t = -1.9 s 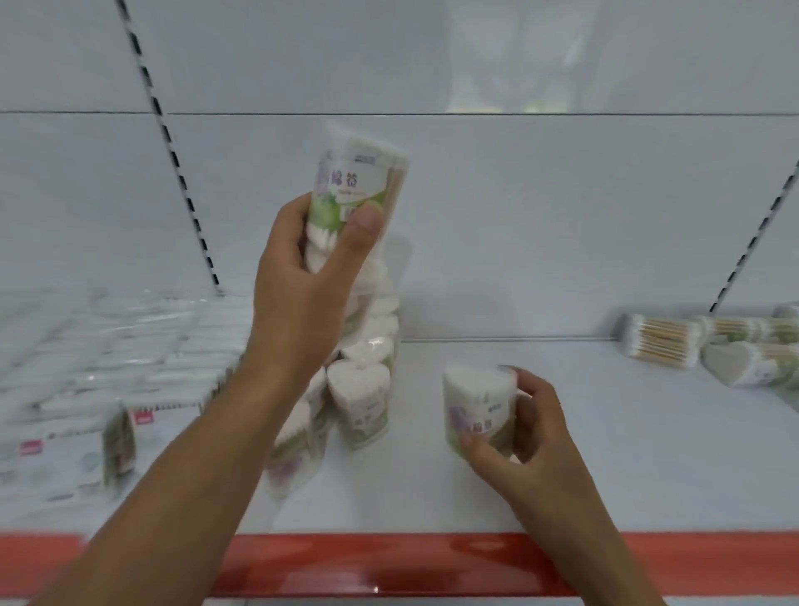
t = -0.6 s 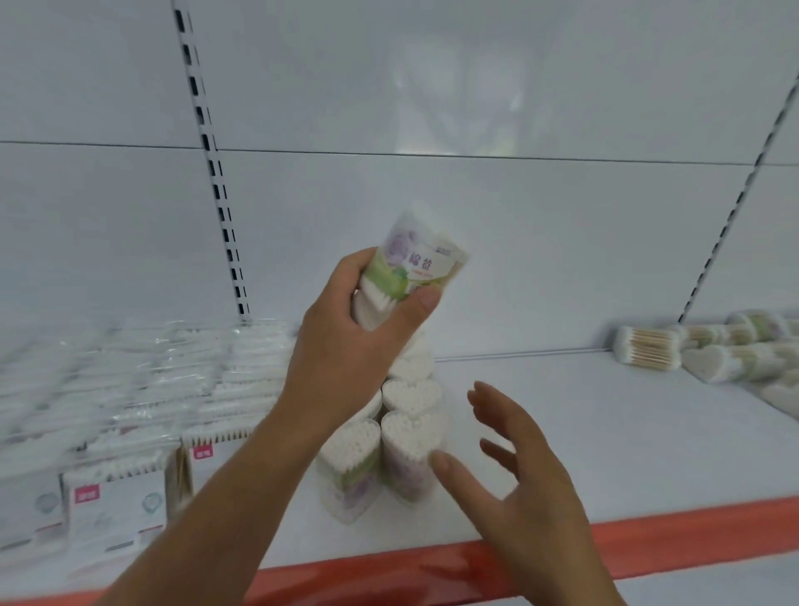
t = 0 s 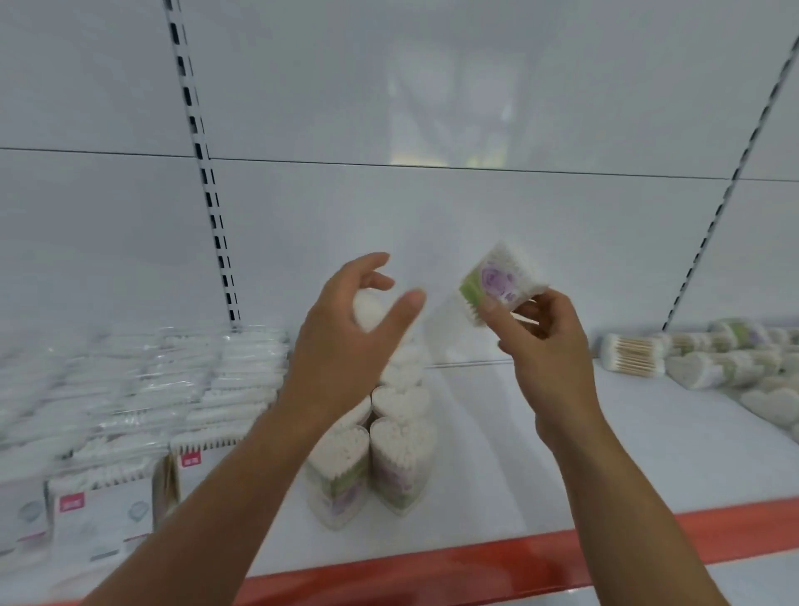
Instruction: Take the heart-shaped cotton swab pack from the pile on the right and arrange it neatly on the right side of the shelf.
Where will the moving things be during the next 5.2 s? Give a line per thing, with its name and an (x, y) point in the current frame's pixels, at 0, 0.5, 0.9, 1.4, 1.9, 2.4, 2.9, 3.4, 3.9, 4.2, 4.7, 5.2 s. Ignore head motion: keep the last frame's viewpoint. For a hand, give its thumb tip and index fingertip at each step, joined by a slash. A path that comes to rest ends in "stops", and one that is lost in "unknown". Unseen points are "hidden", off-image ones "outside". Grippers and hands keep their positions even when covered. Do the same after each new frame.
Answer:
heart-shaped cotton swab pack: (502, 285) (436, 344) (432, 338) stops
heart-shaped cotton swab pack: (373, 315) (341, 345) (391, 335) (455, 340) (441, 362) (435, 367) stops
heart-shaped cotton swab pack: hidden hidden hidden (773, 398) (773, 398) (773, 398) (773, 398) (773, 398) (769, 395) (767, 394) (763, 391) (738, 350)
left hand: (424, 287)/(390, 253) (339, 270)/(345, 270) (386, 281)/(391, 268) (440, 293)/(436, 288) (430, 370)/(406, 346) (440, 364)/(416, 340) (680, 430)/(639, 394) (779, 411)/(749, 385) outside/(777, 343) (795, 400)/(762, 357) (759, 380)/(744, 348) (782, 390)/(723, 335)
right hand: (479, 301)/(504, 290) (419, 355)/(445, 350) (457, 329)/(477, 303) (451, 346)/(482, 307) (425, 374)/(458, 349) (466, 382)/(492, 337) (794, 416)/outside outside outside (798, 366)/(777, 368) (766, 401)/(764, 367) outside/(754, 345)

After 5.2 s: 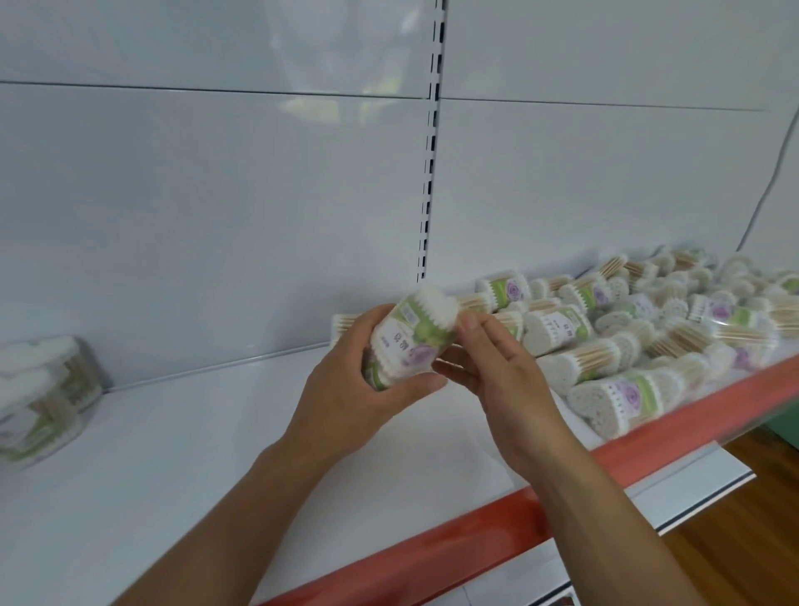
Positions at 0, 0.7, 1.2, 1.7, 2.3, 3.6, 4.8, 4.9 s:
heart-shaped cotton swab pack: (381, 371) (348, 349) (213, 352) outside hidden hidden hidden hidden
heart-shaped cotton swab pack: (415, 331) (384, 313) (266, 293) outside outside outside outside outside
heart-shaped cotton swab pack: (440, 342) (432, 347) (398, 351) (130, 456) (17, 494) outside stops
left hand: (443, 382)/(407, 311) (405, 341)/(369, 316) (298, 315)/(266, 297) outside outside outside outside outside
right hand: (464, 318)/(432, 321) (425, 366)/(424, 321) (372, 359)/(405, 345) (95, 444)/(110, 386) outside/(1, 438) outside outside outside

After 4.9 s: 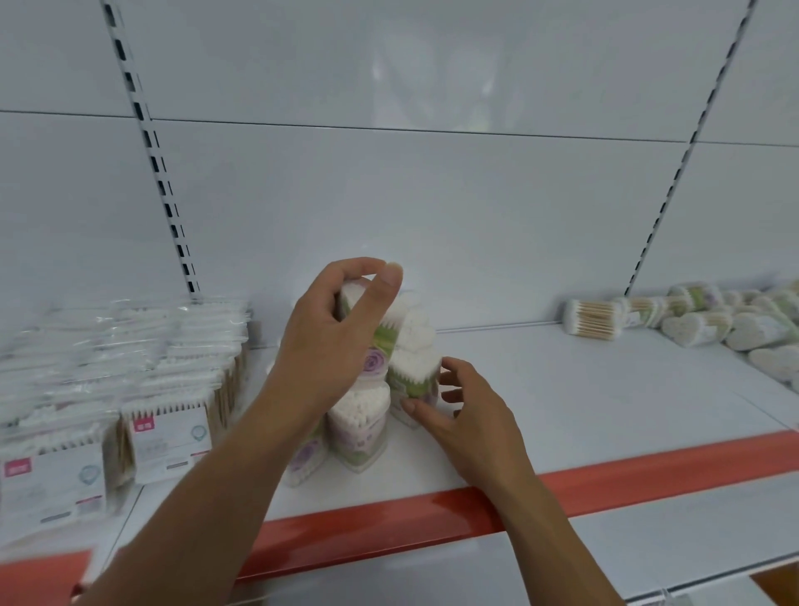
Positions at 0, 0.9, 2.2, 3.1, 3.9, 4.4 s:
heart-shaped cotton swab pack: (372, 331) (422, 423) (421, 411) stops
heart-shaped cotton swab pack: (593, 319) (593, 319) (586, 318) (593, 304) (610, 313) (626, 322)
heart-shaped cotton swab pack: (642, 312) (642, 312) (642, 312) (631, 309) (638, 287) (620, 299)
heart-shaped cotton swab pack: (697, 329) (697, 329) (697, 329) (697, 329) (697, 329) (676, 326)
left hand: (392, 263)/(391, 261) (394, 341)/(386, 332) (578, 319)/(541, 293) (621, 294)/(615, 274) (666, 312)/(617, 272) (674, 319)/(645, 282)
right hand: (401, 399)/(434, 354) (414, 458)/(432, 407) (599, 335)/(595, 301) (650, 301)/(643, 279) (674, 280)/(680, 267) (699, 293)/(702, 278)

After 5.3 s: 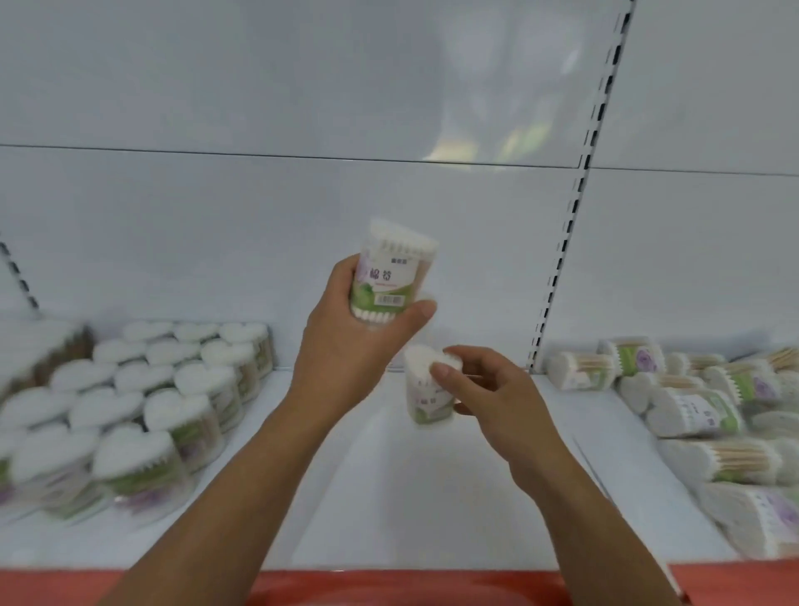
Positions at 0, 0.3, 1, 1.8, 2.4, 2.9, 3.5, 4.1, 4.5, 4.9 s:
heart-shaped cotton swab pack: hidden hidden hidden hidden (142, 263) (130, 262) (171, 334) (243, 367) (237, 416) (249, 395)
heart-shaped cotton swab pack: (391, 272) (204, 218) (74, 231) (234, 287) (232, 379) (226, 372) (163, 370) (57, 366) stops
heart-shaped cotton swab pack: (431, 384) (309, 371) (262, 353) (146, 337) stops
left hand: (429, 305)/(389, 266) (261, 253)/(224, 217) (146, 269)/(127, 230) (277, 329)/(270, 253) (160, 231)/(172, 217) (146, 225)/(167, 215) (168, 230)/(204, 233) (183, 275)/(234, 271) (226, 349)/(240, 339) (231, 362)/(233, 357)
right hand: (435, 366)/(440, 354) (311, 349)/(320, 343) (276, 329)/(304, 324) (237, 288)/(274, 278) (241, 393)/(277, 356) (236, 386)/(272, 351) (147, 366)/(189, 305) (216, 372)/(260, 336) (216, 430)/(250, 389) (223, 413)/(256, 388)

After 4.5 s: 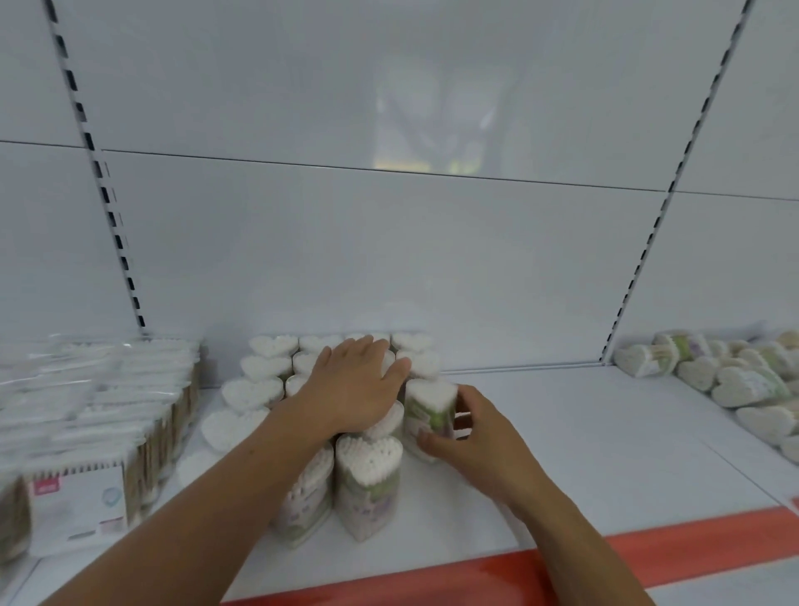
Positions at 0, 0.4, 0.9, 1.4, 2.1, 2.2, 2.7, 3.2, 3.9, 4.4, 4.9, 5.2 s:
heart-shaped cotton swab pack: (429, 417) (426, 398) hidden hidden hidden hidden hidden hidden hidden hidden (426, 390) (426, 390)
heart-shaped cotton swab pack: hidden hidden outside outside outside outside outside outside outside outside (795, 364) (722, 328)
heart-shaped cotton swab pack: hidden hidden hidden hidden outside outside outside outside outside outside (788, 307) (698, 251)
heart-shaped cotton swab pack: hidden hidden (781, 404) (781, 404) (781, 404) (781, 404) (781, 404) (781, 404) (781, 404) (749, 400) (760, 386) (624, 419)
left hand: (401, 356)/(387, 347) (412, 367)/(385, 364) (509, 358)/(480, 325) (764, 393)/(721, 374) (768, 356)/(748, 351) (769, 356)/(743, 345) (757, 374)/(749, 345) (770, 394)/(759, 362) (784, 380)/(745, 356) (749, 361)/(714, 343) (732, 329)/(698, 315) (655, 274)/(619, 264)
right hand: (416, 432)/(430, 392) (410, 417)/(427, 392) (528, 389)/(545, 347) outside (776, 443)/(750, 403) (772, 409)/(757, 384) (750, 414)/(747, 370) outside outside (724, 416)/(720, 382) (762, 363)/(730, 355) (602, 413)/(606, 373)

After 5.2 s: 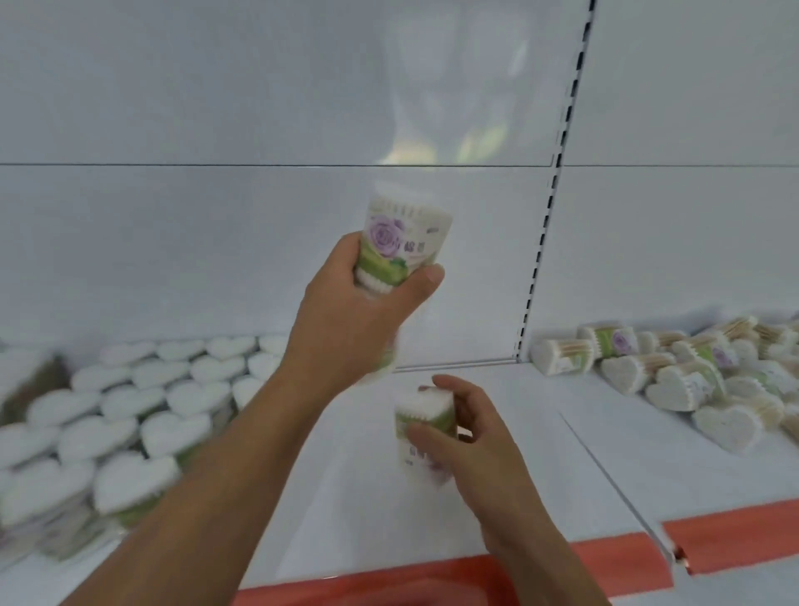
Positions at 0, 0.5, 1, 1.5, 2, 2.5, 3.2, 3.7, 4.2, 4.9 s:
heart-shaped cotton swab pack: (378, 344) (102, 363) (90, 380) (102, 374) (113, 368) (141, 387) (173, 403) (333, 362) (322, 355) hidden
heart-shaped cotton swab pack: (401, 244) (78, 258) (91, 287) (175, 330) (200, 497) (200, 491) (220, 493) (220, 493) (220, 493) hidden
heart-shaped cotton swab pack: (426, 435) (236, 465) (208, 449) (178, 438) (178, 438) (178, 438) hidden hidden hidden hidden
left hand: (434, 269)/(403, 259) (156, 285)/(142, 266) (150, 323)/(139, 300) (213, 363)/(203, 313) (117, 281)/(125, 267) (146, 298)/(171, 291) (178, 295)/(235, 305) (275, 382)/(273, 337) (277, 388)/(278, 356) (432, 369)/(418, 332)
right hand: (410, 427)/(428, 381) (221, 483)/(268, 411) (196, 461)/(242, 394) (133, 357)/(208, 310) (152, 534)/(212, 460) (120, 532)/(193, 461) (137, 436)/(188, 385) (309, 371)/(352, 351) (302, 363)/(335, 361) (497, 361)/(526, 344)

